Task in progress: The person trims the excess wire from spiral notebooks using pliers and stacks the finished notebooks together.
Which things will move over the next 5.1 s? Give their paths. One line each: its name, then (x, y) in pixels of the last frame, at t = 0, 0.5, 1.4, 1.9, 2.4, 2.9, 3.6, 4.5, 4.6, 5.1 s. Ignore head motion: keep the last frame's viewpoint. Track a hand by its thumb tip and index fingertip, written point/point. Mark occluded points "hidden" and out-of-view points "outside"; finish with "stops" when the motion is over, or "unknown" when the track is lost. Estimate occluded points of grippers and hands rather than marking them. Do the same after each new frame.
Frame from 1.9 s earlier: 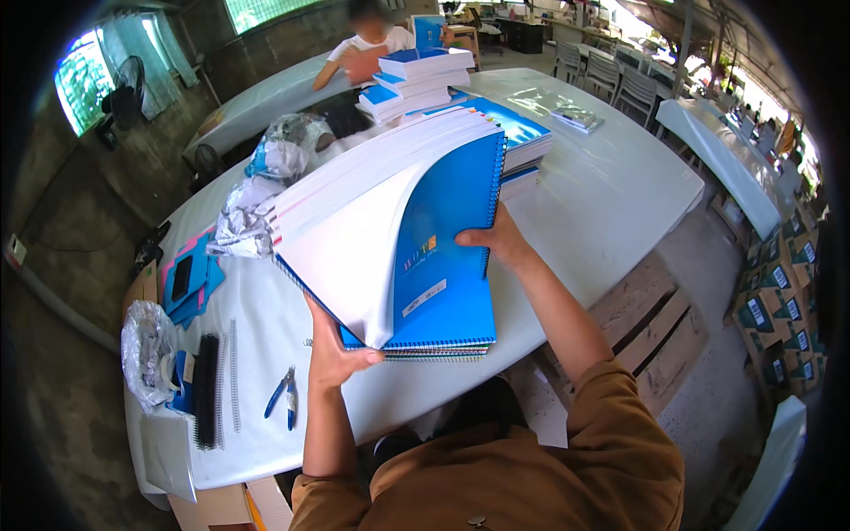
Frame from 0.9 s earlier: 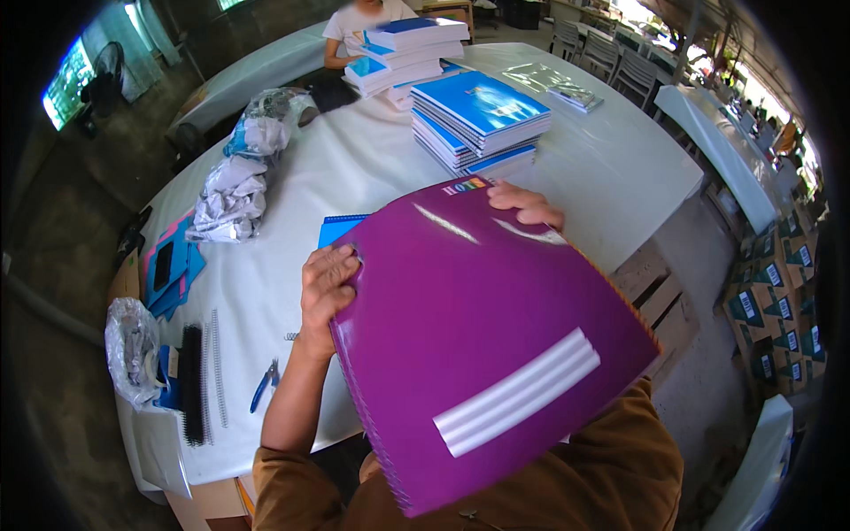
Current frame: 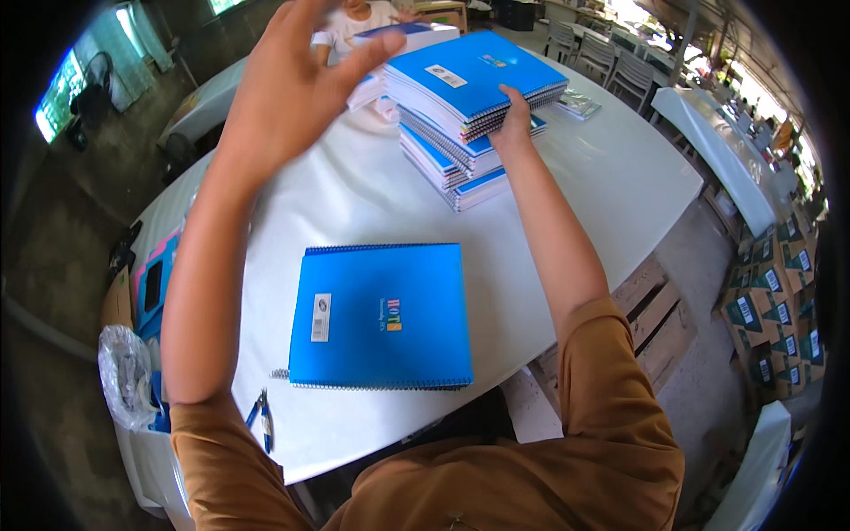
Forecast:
blue-handled pliers: (262, 417) (262, 417) (328, 408) (329, 404) (331, 404) (328, 400) (327, 403) (320, 371) (318, 372) (319, 403)
bundle of spiral notebooks with blue cover: (474, 80) (473, 102) stops
left hand: (395, 45)/outside (273, 417)/(242, 404) (320, 393)/(344, 386) (312, 388)/(343, 393) (311, 390)/(349, 388) (305, 385)/(340, 386) (298, 390)/(338, 392) (310, 383)/(331, 377) (303, 389)/(339, 384) (293, 394)/(330, 394)
right hand: (502, 84)/(496, 84) (319, 230)/(322, 192) (307, 364)/(308, 353) (302, 363)/(304, 355) (297, 362)/(304, 353) (295, 362)/(302, 353) (283, 362)/(287, 354) (195, 297)/(226, 307) (246, 375)/(251, 357) (320, 366)/(292, 347)

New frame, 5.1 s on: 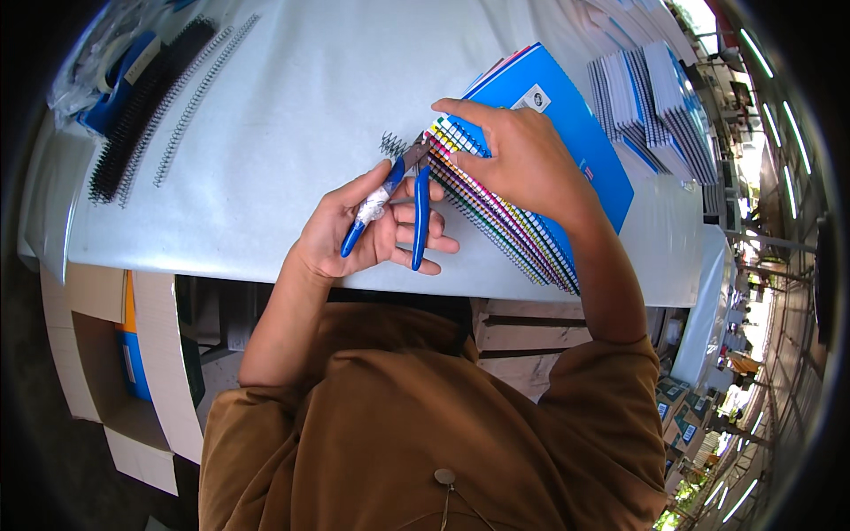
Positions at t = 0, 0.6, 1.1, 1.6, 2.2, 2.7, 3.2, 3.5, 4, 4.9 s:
blue-handled pliers: (398, 192) (407, 191) (397, 195) (397, 199) (303, 125) (278, 135) stops
bundle of spiral notebooks with blue cover: (545, 153) (545, 153) (545, 153) (545, 153) (545, 153) (545, 153) (547, 156) (552, 154) (552, 153) (614, 169)
left hand: (380, 156)/(443, 193) (388, 157)/(448, 188) (385, 158)/(437, 194) (385, 165)/(438, 201) (324, 140)/(295, 120) (93, 52)/(125, 11) (564, 173)/(469, 94) (557, 190)/(480, 111) (597, 178)/(545, 88) (629, 240)/(536, 118)
right hand: (459, 152)/(440, 102) (452, 147)/(444, 98) (450, 156)/(448, 95) (454, 161)/(460, 105) (407, 86)/(415, 62) (428, 45)/outside (565, 89)/(550, 105) (582, 94)/(555, 104) (586, 98)/(560, 107) (648, 162)/(640, 122)

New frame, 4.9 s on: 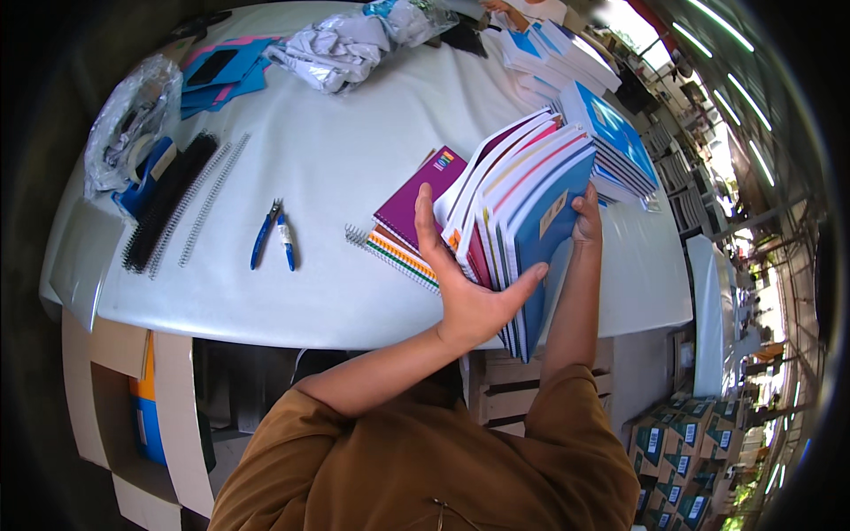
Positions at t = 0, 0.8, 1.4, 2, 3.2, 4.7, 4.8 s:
blue-handled pliers: (274, 232) (274, 232) (274, 232) hidden (288, 231) (371, 285) (372, 283)
bundle of spiral notebooks with blue cover: (525, 212) (525, 174) (510, 177) (638, 120) (630, 129) stops
left hand: (532, 260)/(419, 194) (506, 146)/(459, 56) (460, 177)/(433, 137) (610, 143)/(580, 118) (291, 260)/(271, 226) (357, 258)/(384, 276) (358, 257)/(384, 277)
right hand: (568, 197)/(562, 166) (589, 188)/(591, 153) (553, 219)/(559, 186) (646, 191)/(651, 181) (365, 248)/(358, 230) (352, 239)/(353, 233) (354, 239)/(354, 232)

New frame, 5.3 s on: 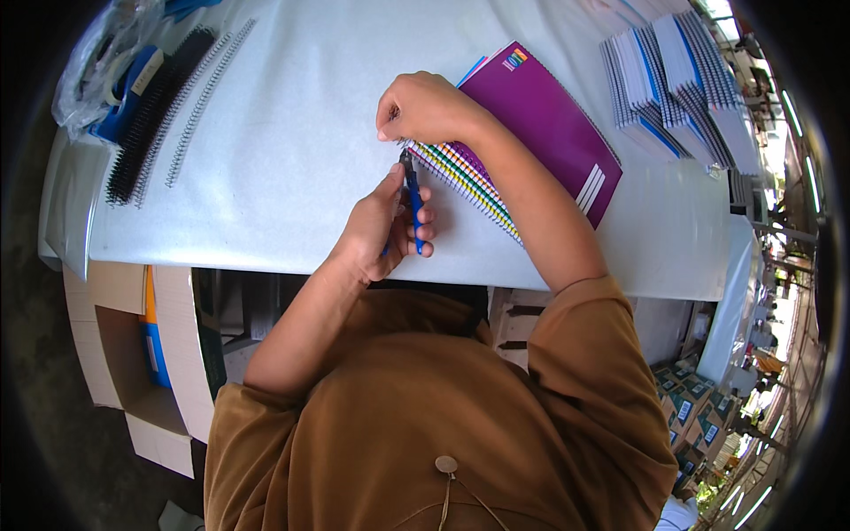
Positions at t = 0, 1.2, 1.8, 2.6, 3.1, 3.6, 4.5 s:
blue-handled pliers: (410, 199) (407, 189) (410, 192) (390, 191) (399, 162) (390, 163) (249, 147)
left hand: (390, 167)/(422, 197) (379, 153)/(424, 187) (399, 151)/(450, 188) (371, 154)/(426, 189) (401, 163)/(387, 197) (397, 172)/(369, 189) (296, 135)/(270, 113)
right hand: (386, 136)/(389, 129) (382, 128)/(382, 119) (378, 117)/(381, 111) (448, 168)/(429, 108) (436, 164)/(428, 105) (435, 162)/(437, 108) (345, 76)/(356, 64)

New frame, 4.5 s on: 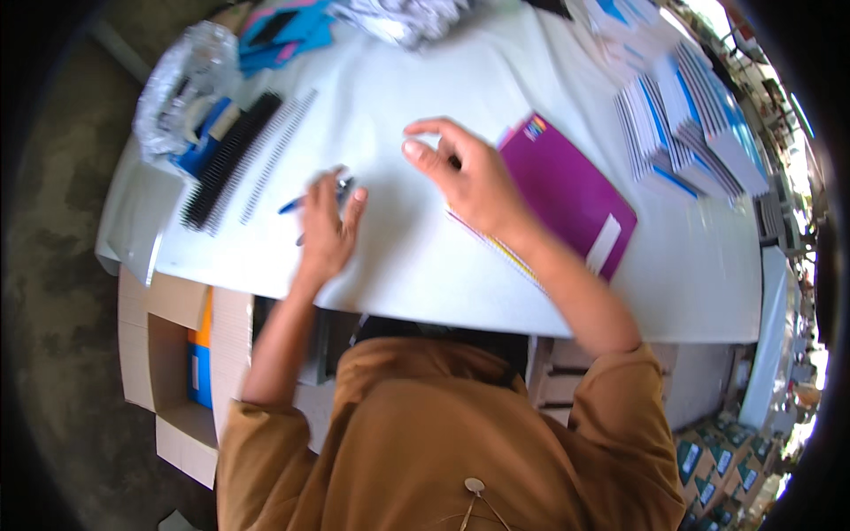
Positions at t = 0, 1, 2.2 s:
bundle of spiral notebooks with purple and blue covers: (558, 199) (527, 258) (591, 200)
left hand: (363, 192)/(341, 172) (503, 344)/(522, 331) (526, 242)/(508, 159)
right hand: (405, 150)/(412, 140) (570, 213)/(562, 225) (621, 284)/(641, 229)

